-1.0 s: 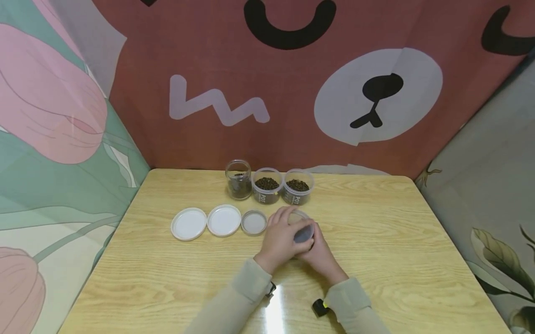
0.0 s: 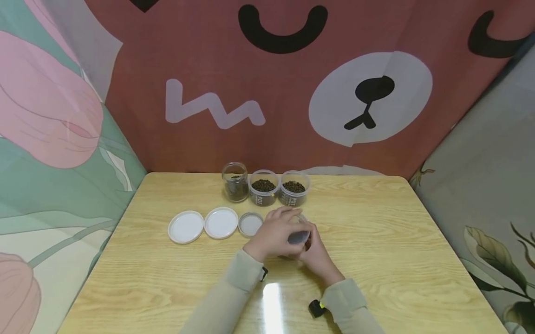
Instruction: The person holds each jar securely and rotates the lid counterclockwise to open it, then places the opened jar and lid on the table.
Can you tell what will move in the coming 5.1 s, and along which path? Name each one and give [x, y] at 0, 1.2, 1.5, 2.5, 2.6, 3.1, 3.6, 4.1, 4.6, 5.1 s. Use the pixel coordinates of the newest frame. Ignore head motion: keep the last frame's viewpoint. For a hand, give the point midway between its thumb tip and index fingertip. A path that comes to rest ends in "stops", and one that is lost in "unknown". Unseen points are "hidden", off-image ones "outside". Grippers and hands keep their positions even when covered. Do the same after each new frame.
clear wide jar of tea leaves: [293, 246] [292, 246] [291, 245] [294, 242] [294, 242] [294, 241] [293, 238] [291, 237] stops
transparent plastic lid: [293, 228] [293, 228] [292, 227] [293, 225] [293, 225] [291, 223] [290, 220] [286, 217] [270, 215] [257, 215]
left hand: [310, 236] [310, 237] [312, 232] [311, 225] [311, 224] [310, 219] [308, 215] [297, 207] [276, 198] [256, 197]

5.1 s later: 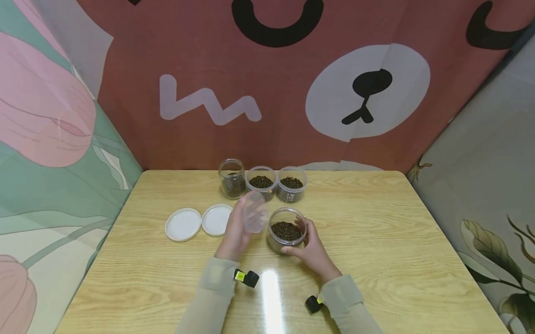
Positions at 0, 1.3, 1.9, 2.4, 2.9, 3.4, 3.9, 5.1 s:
transparent plastic lid: [254, 212] [193, 215] [172, 219] [150, 225] [143, 227] [147, 227] stops
left hand: [253, 195] [183, 199] [160, 211] [136, 220] [128, 223] [127, 224] [130, 224] [131, 230]

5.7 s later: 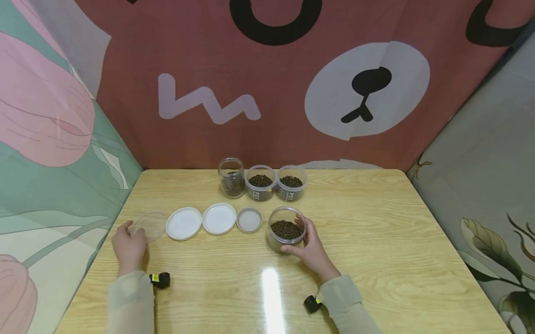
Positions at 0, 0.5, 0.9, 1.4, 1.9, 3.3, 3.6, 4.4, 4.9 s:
clear wide jar of tea leaves: [286, 230] [286, 230] [287, 230] [286, 230] [286, 230] [302, 216] [312, 206] [320, 193] [323, 192]
left hand: [134, 226] [171, 216] [215, 222] [255, 223] [276, 228] [293, 215] [301, 206] [308, 194] [313, 193]
right hand: [292, 231] [292, 231] [292, 231] [293, 231] [292, 231] [308, 218] [317, 209] [325, 195] [329, 195]

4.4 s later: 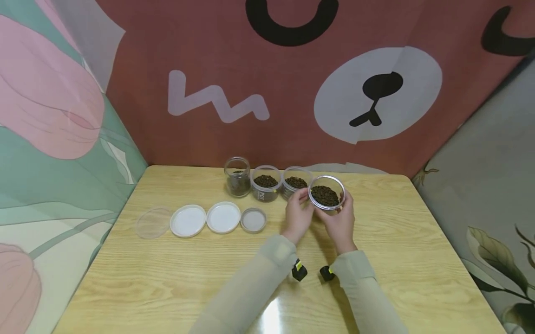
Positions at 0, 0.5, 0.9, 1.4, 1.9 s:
left hand: [314, 196] [319, 196] [326, 197] [329, 200] [321, 211]
right hand: [331, 198] [335, 198] [337, 193] [336, 189] [337, 186]

